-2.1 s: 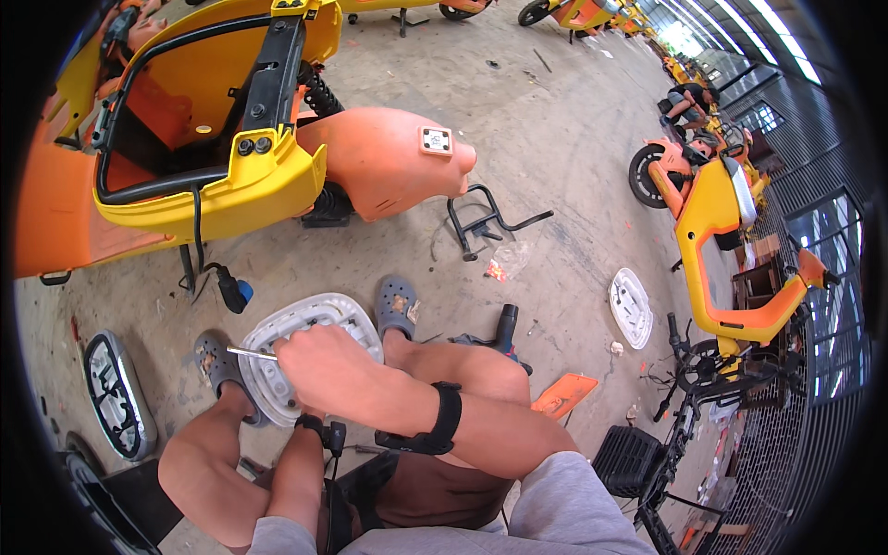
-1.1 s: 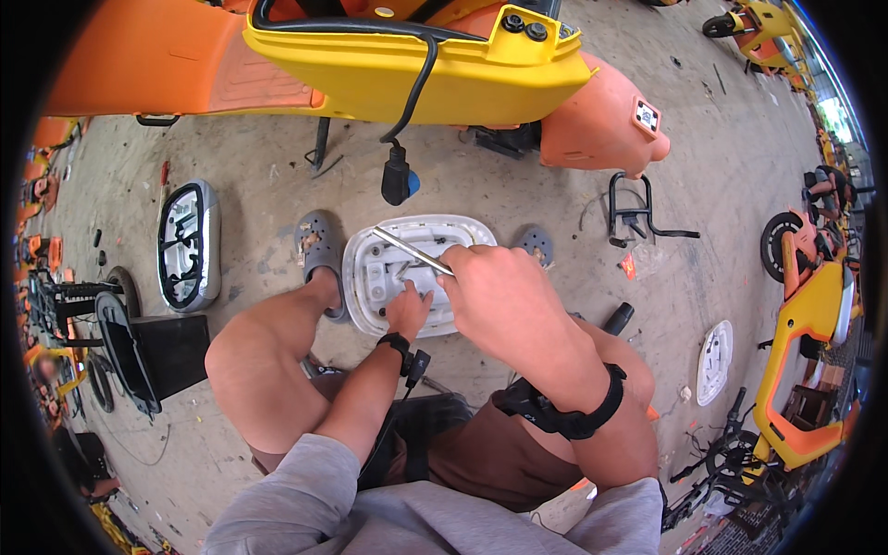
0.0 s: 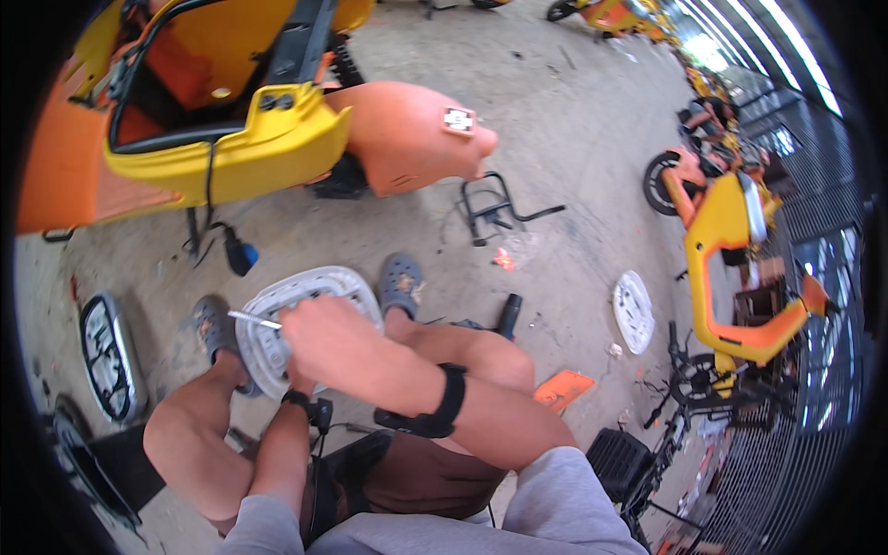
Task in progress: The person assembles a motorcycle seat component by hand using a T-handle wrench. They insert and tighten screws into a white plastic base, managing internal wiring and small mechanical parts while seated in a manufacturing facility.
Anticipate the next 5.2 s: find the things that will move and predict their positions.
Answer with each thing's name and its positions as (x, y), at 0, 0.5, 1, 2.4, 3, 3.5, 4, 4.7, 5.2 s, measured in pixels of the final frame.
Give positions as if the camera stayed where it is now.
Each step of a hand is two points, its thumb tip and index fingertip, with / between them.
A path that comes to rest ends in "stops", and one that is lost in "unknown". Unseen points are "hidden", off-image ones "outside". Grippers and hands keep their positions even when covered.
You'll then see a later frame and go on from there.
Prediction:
silver metal socket wrench: (261, 322) (262, 319) (261, 315) (279, 286) (290, 288) (297, 290) (301, 284) (300, 293) (271, 316)
right hand: (307, 347)/(305, 330) (309, 345)/(306, 337) (311, 341)/(304, 329) (301, 295)/(307, 283) (282, 314)/(290, 303) (310, 307)/(315, 297) (308, 304)/(317, 296) (305, 311)/(313, 303) (302, 310)/(316, 303)

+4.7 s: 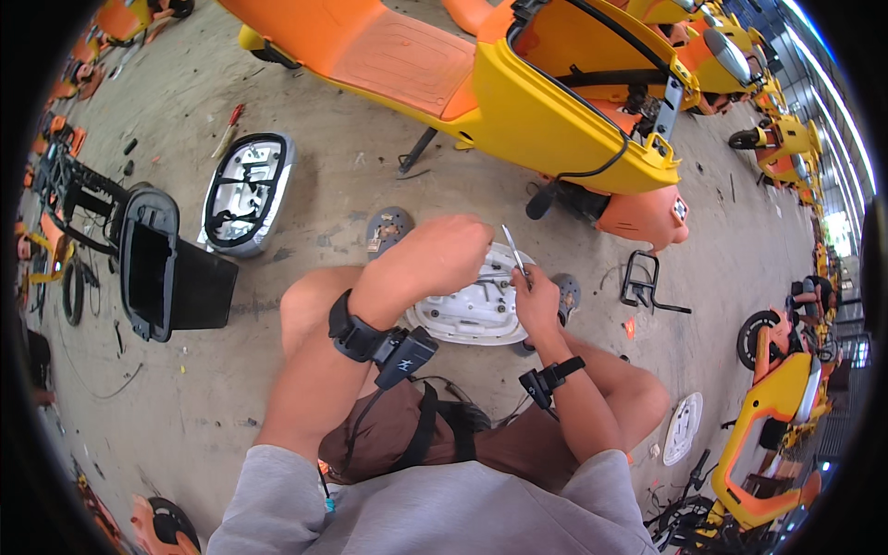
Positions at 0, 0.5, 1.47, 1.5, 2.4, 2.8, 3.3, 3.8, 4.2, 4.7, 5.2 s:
silver metal socket wrench: (516, 254) (502, 256) (490, 254) (490, 251) (502, 254) (501, 254) (517, 242) (519, 252) (525, 241) (498, 245) (497, 240)
left hand: (478, 246)/(472, 245) (471, 251)/(474, 248) (468, 258)/(460, 259) (466, 257)/(459, 258) (496, 274)/(497, 263) (501, 282)/(505, 271) (500, 285)/(500, 277) (492, 286)/(499, 276) (493, 287)/(500, 275) (475, 277)/(492, 239) (475, 271)/(491, 222)
right hand: (515, 269)/(519, 267) (507, 267)/(518, 269) (501, 259)/(505, 242) (504, 257)/(509, 241) (506, 264)/(495, 247) (506, 263)/(500, 251) (496, 274)/(493, 248) (513, 260)/(511, 254) (506, 259)/(510, 256) (506, 256)/(508, 254) (507, 257)/(507, 237)

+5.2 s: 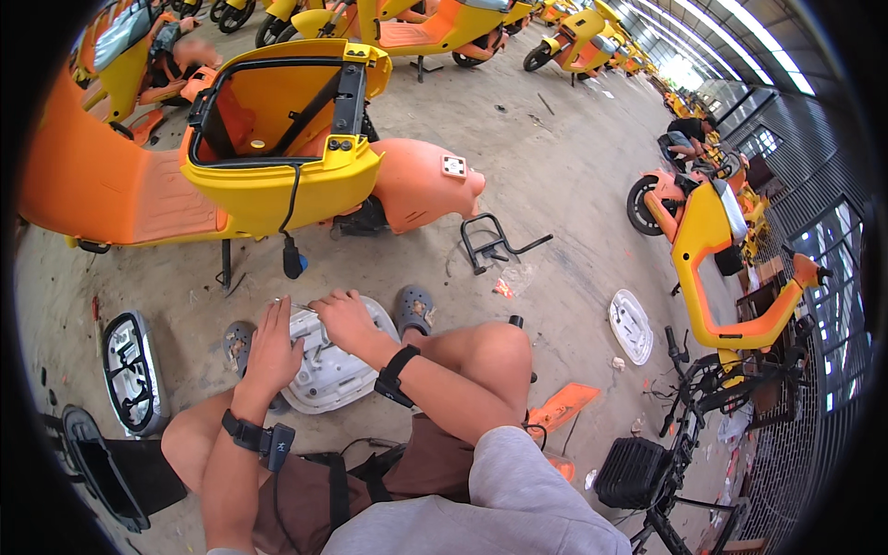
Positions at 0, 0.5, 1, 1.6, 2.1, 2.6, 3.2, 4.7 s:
silver metal socket wrench: (304, 307) (326, 288) (305, 315) (309, 309) (296, 308) (311, 305) (299, 321) (300, 303)
left hand: (300, 344)/(285, 297) (298, 342)/(290, 304) (295, 343)/(289, 303) (293, 344)/(289, 308) (302, 343)/(304, 329) (291, 356)/(289, 341) (291, 347)/(285, 329) (301, 350)/(308, 343)
right hand: (325, 314)/(314, 298) (330, 315)/(334, 312) (324, 317)/(324, 316) (329, 310)/(320, 306) (322, 327)/(317, 320) (310, 323)/(307, 312) (321, 328)/(305, 319) (325, 327)/(303, 297)

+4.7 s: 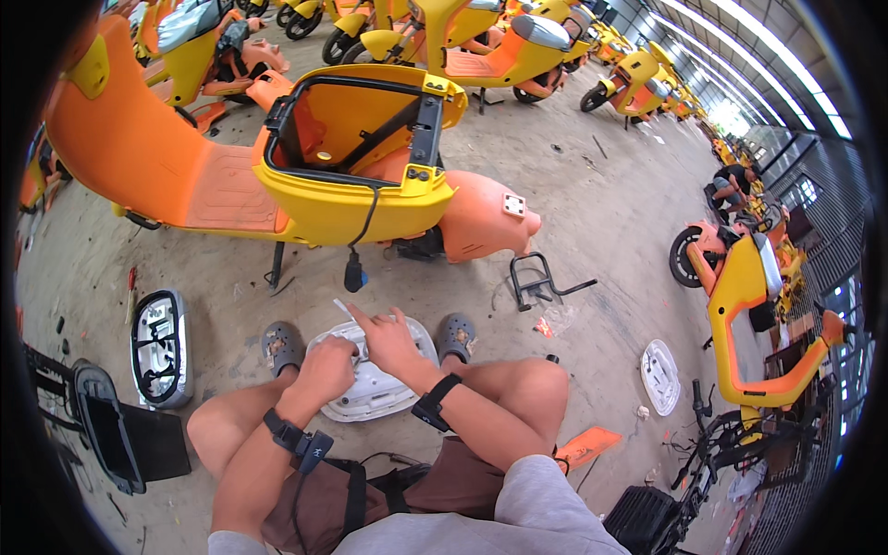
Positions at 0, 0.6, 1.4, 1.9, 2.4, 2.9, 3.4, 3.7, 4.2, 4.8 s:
silver metal socket wrench: (350, 316) (369, 315) (359, 331) (364, 320) (366, 330) (355, 324) (384, 309) (402, 314) (381, 332) (378, 333)
left hand: (345, 361)/(352, 355) (353, 371)/(353, 368) (348, 365)/(344, 360) (340, 362)/(346, 357) (313, 364)/(317, 358) (307, 359)/(311, 355) (349, 380)/(354, 378) (357, 366)/(356, 359) (362, 362)/(357, 364) (369, 366)/(360, 363)
right hand: (370, 343)/(353, 311) (367, 337)/(363, 329) (364, 346)/(363, 336) (390, 339)/(374, 304) (378, 326)/(378, 322) (378, 330)/(364, 318) (413, 311)/(411, 306) (429, 321)/(429, 321) (428, 348)/(424, 341) (412, 344)/(413, 338)

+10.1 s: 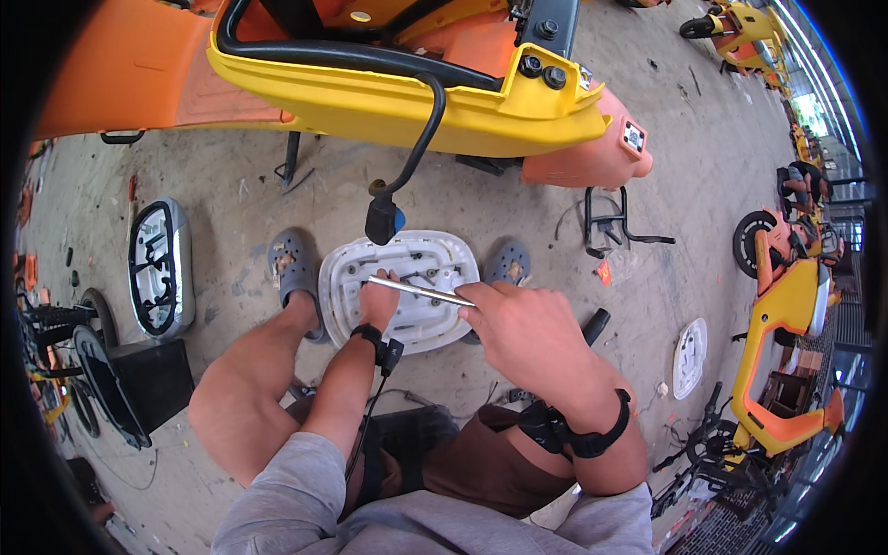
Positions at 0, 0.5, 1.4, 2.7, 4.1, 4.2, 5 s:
silver metal socket wrench: (423, 291) (422, 276) (442, 279) (397, 279) (421, 289) (421, 285) (438, 276)
left hand: (395, 275)/(385, 281) (353, 262)/(350, 256) (374, 312)/(368, 304) (361, 318)/(353, 287) (347, 294)/(349, 285) (337, 295)/(342, 283) (379, 329)/(370, 296)
right hand: (472, 313)/(471, 298) (469, 297)/(479, 295) (484, 297)/(491, 298) (440, 298)/(445, 292) (448, 303)/(454, 285) (450, 301)/(456, 283) (469, 290)/(474, 281)

